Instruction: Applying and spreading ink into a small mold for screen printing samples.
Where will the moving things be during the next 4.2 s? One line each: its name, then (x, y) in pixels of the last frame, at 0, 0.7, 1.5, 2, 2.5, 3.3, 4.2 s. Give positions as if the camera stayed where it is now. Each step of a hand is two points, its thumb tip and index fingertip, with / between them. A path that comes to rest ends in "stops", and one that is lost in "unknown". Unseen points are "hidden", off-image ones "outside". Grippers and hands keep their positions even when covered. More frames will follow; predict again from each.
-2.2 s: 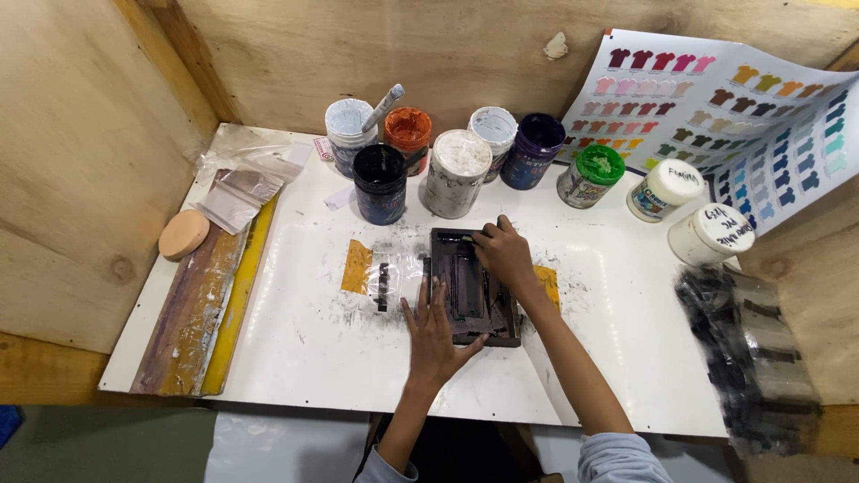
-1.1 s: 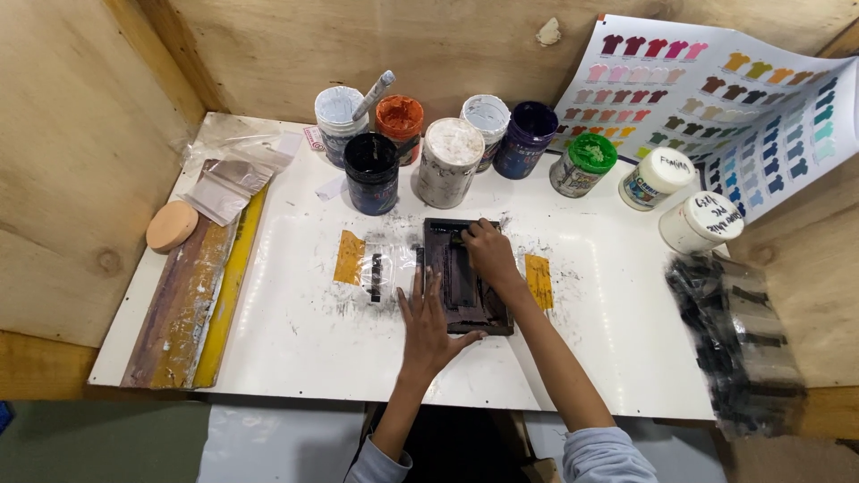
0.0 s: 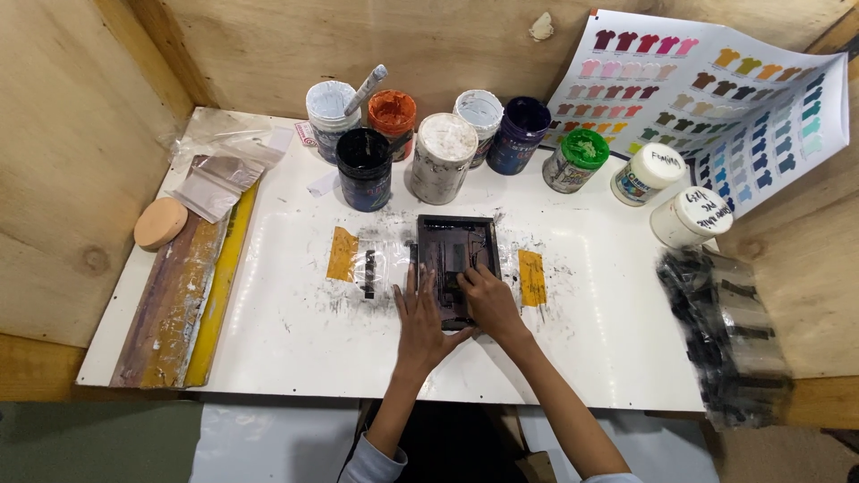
small ink-stained yellow squeegee: (458, 283) (456, 292) (448, 246) (451, 271) (461, 289) (458, 238) (456, 290)
right hand: (469, 288)/(459, 279) (471, 291)/(464, 290) (452, 247)/(447, 247) (470, 275)/(455, 275) (488, 289)/(468, 290) (464, 240)/(460, 240) (470, 298)/(460, 293)

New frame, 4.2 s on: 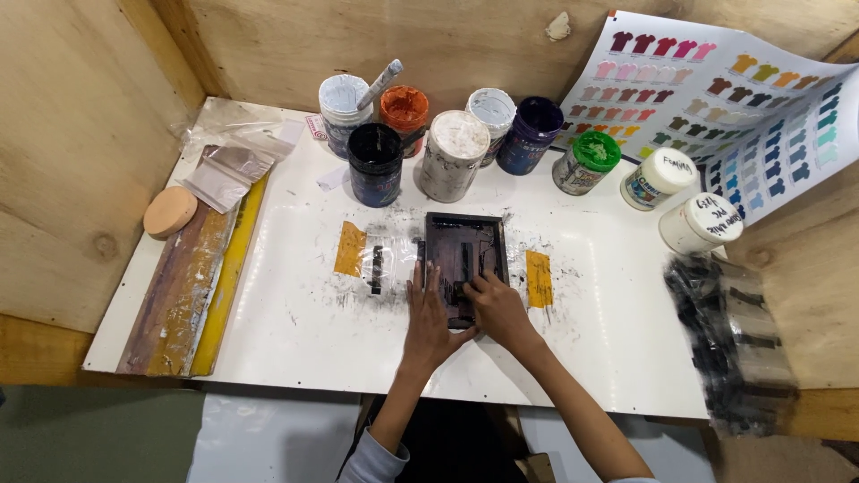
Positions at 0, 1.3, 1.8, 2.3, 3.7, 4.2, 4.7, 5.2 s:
small ink-stained yellow squeegee: (462, 288) (460, 264) (460, 294) (468, 237) (460, 296) (466, 232) (459, 244) (458, 272)
right hand: (476, 297)/(465, 291) (471, 273)/(460, 268) (475, 300)/(463, 297) (473, 239)/(471, 233) (473, 296)/(465, 294) (468, 234)/(470, 228) (462, 247)/(462, 241) (467, 274)/(460, 269)

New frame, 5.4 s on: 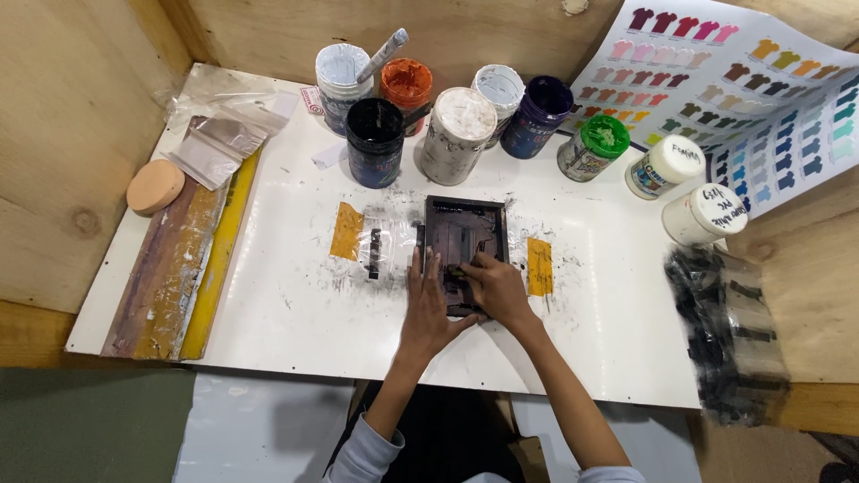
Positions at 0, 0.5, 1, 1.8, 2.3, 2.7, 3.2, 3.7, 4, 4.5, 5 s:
small ink-stained yellow squeegee: (456, 271) (476, 238) (473, 216) (471, 225) (470, 262) (477, 215) (460, 218) (458, 252) (455, 277) (466, 220) (465, 206)
left hand: (479, 317)/(439, 254) (483, 317)/(439, 255) (484, 316)/(439, 255) (483, 316)/(438, 255) (481, 316)/(438, 255) (482, 317)/(438, 256) (482, 316)/(438, 255) (481, 317)/(438, 254) (476, 315)/(439, 255) (481, 317)/(438, 257) (410, 256)/(394, 232)
right hand: (467, 273)/(459, 271) (482, 237)/(480, 230) (477, 213)/(478, 205) (475, 225)/(475, 215) (474, 261)/(474, 255) (482, 212)/(483, 204) (463, 223)/(461, 215) (467, 254)/(458, 250) (471, 279)/(458, 275) (476, 219)/(469, 211) (484, 201)/(494, 170)

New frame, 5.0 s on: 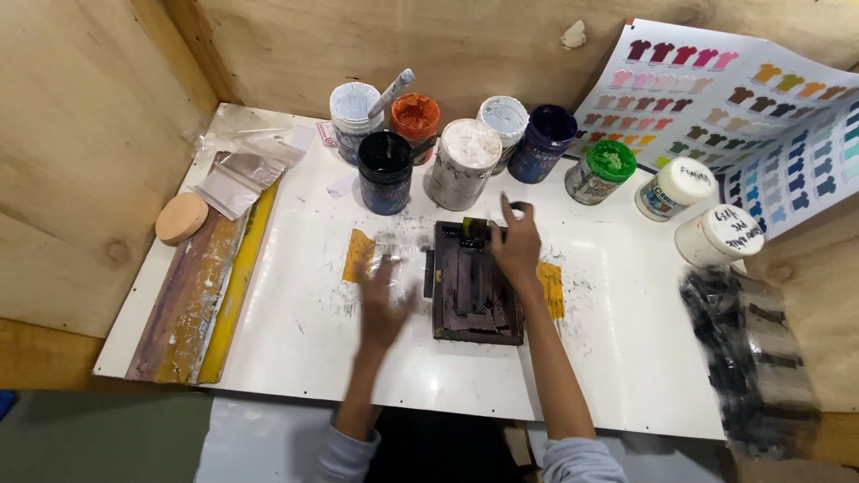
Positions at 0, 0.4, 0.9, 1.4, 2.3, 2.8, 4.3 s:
small dark screen printing frame: (476, 282) (475, 282) (475, 280) (475, 281) (479, 281) (481, 278) (558, 265)
small ink-stained yellow squeegee: (475, 231) (475, 231) (471, 228) (472, 229) (473, 228) (477, 226) (580, 232)
left hand: (420, 281)/(404, 258) (361, 256)/(354, 248) (360, 262)/(360, 253) (363, 262)/(363, 258) stops
right hand: (492, 226)/(502, 195) (498, 253)/(511, 225) (509, 253)/(518, 220) (510, 255)/(519, 223) (510, 250)/(520, 218) (511, 253)/(521, 222) (581, 249)/(605, 228)

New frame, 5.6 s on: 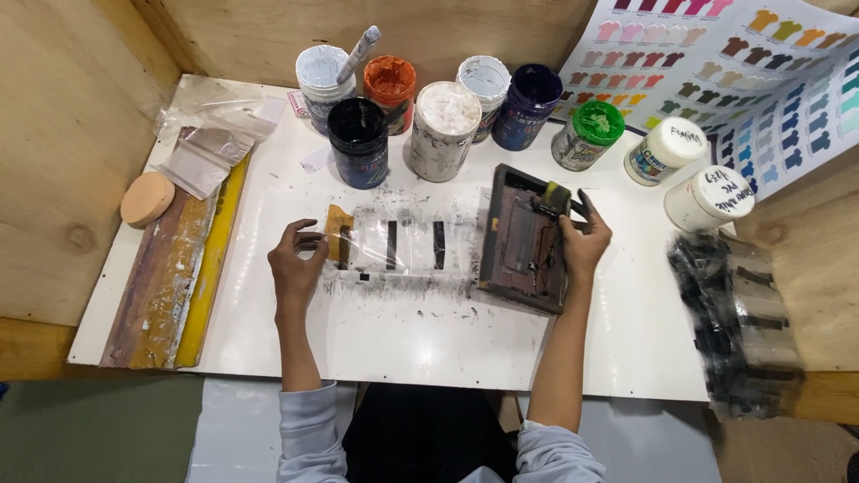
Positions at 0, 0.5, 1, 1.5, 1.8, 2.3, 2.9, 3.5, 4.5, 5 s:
small dark screen printing frame: (525, 239) (479, 250) stops
small ink-stained yellow squeegee: (554, 200) (497, 201) (496, 202) (496, 202) (496, 202) (495, 203) (494, 208) (501, 208) (491, 210) (466, 212)
left hand: (324, 243)/(315, 222) (313, 229)/(311, 223) (313, 225)/(307, 223) (315, 227)/(310, 221) (343, 236)/(339, 229) (498, 312)/(450, 251) (497, 310)/(443, 251) (496, 310)/(440, 251) (492, 310)/(442, 250) (487, 313)/(442, 249)
right hand: (561, 218)/(583, 188) (510, 217)/(519, 187) (511, 217)/(517, 189) (509, 218)/(513, 190) (507, 218)/(517, 189) (498, 211)/(504, 180) (500, 210)/(504, 201) (501, 211)/(503, 203) (493, 217)/(499, 211) (462, 226)/(469, 220)

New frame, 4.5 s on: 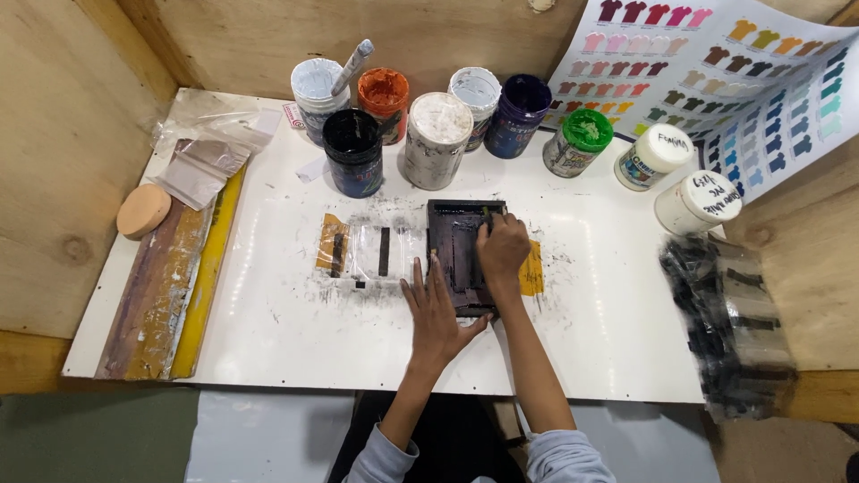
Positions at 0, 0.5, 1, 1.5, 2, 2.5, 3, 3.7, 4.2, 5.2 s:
small ink-stained yellow squeegee: (486, 219) (461, 221) (482, 216) (470, 215) (469, 216) (466, 222) (465, 239) (466, 270) (465, 285) (468, 220)
right hand: (488, 226)/(493, 220) (457, 236)/(464, 229) (485, 216)/(490, 212) (470, 219)/(469, 213) (474, 218)/(469, 214) (476, 228)/(466, 221) (483, 250)/(467, 237) (489, 277)/(472, 267) (485, 294)/(470, 285) (481, 223)/(471, 217)

